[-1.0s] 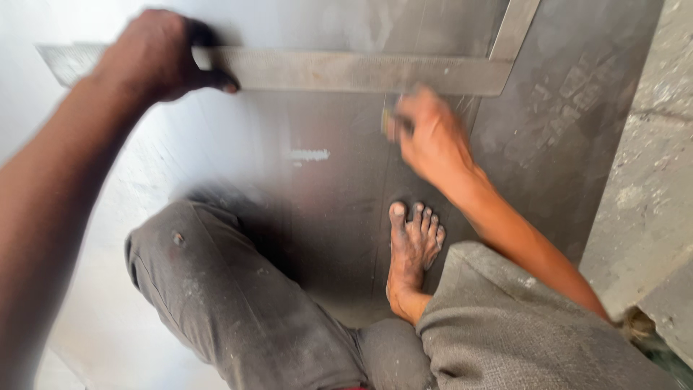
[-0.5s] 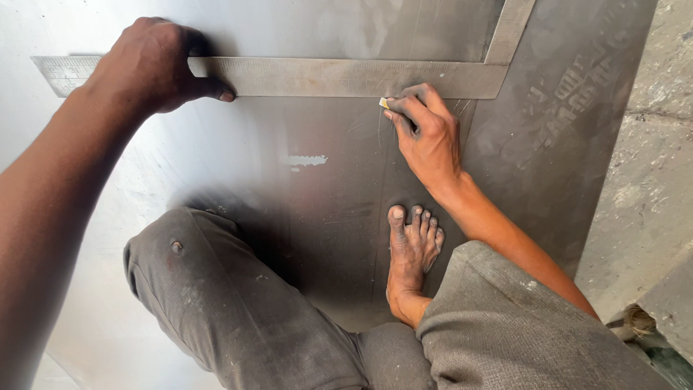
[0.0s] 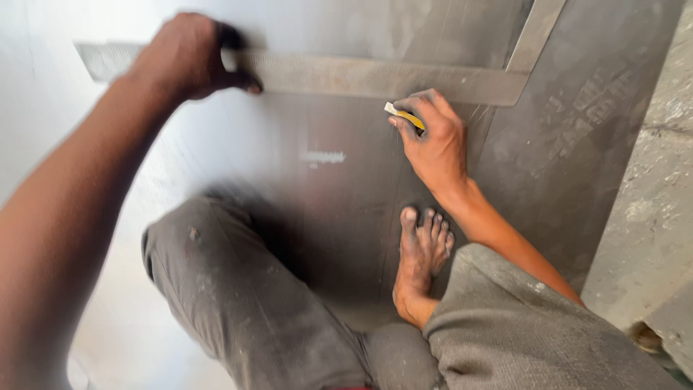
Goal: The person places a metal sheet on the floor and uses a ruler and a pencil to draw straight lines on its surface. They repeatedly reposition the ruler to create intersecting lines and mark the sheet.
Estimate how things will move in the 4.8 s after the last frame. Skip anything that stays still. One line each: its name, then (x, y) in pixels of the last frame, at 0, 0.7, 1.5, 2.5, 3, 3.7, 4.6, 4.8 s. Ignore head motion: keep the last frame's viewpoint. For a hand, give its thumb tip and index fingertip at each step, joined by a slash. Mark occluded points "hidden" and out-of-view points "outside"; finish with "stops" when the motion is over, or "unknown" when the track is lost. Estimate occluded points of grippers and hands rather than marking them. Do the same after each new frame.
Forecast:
L-shaped steel square ruler: (312, 75) (310, 73) (307, 77) (196, 76) (198, 76) (217, 85) (223, 68) (219, 68)
small yellow and white marking tool: (404, 115) (389, 181) (393, 115) (325, 123) (325, 118) (322, 132) (118, 92) (119, 91)
left hand: (255, 90)/(243, 55) (252, 88)/(242, 56) (257, 90)/(242, 58) (9, 87)/outside outside (9, 86)/outside (48, 81)/(23, 27) (54, 82)/(28, 25)
right hand: (388, 131)/(395, 120) (398, 178)/(395, 180) (388, 136)/(394, 132) (329, 122)/(336, 123) (325, 119)/(330, 119) (326, 138)/(330, 133) (122, 102)/(113, 86) (121, 101)/(112, 85)

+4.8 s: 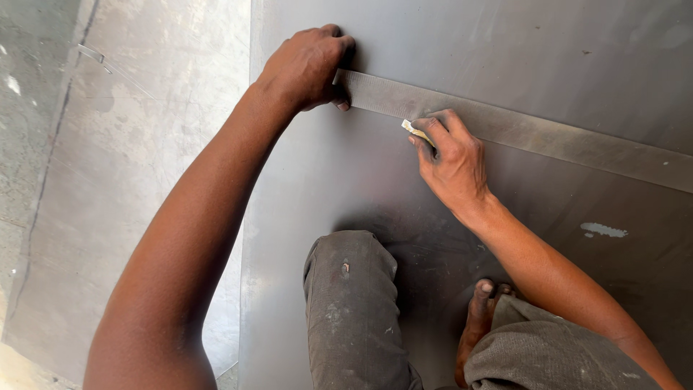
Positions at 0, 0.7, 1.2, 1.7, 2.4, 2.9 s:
small yellow and white marking tool: (417, 132) (408, 232) (423, 142) (412, 128) (401, 125) (399, 128)
right hand: (412, 140)/(415, 126) (409, 222)/(404, 219) (419, 149)/(422, 135) (414, 153)/(413, 147) (402, 135)/(404, 126) (395, 140)/(398, 128)

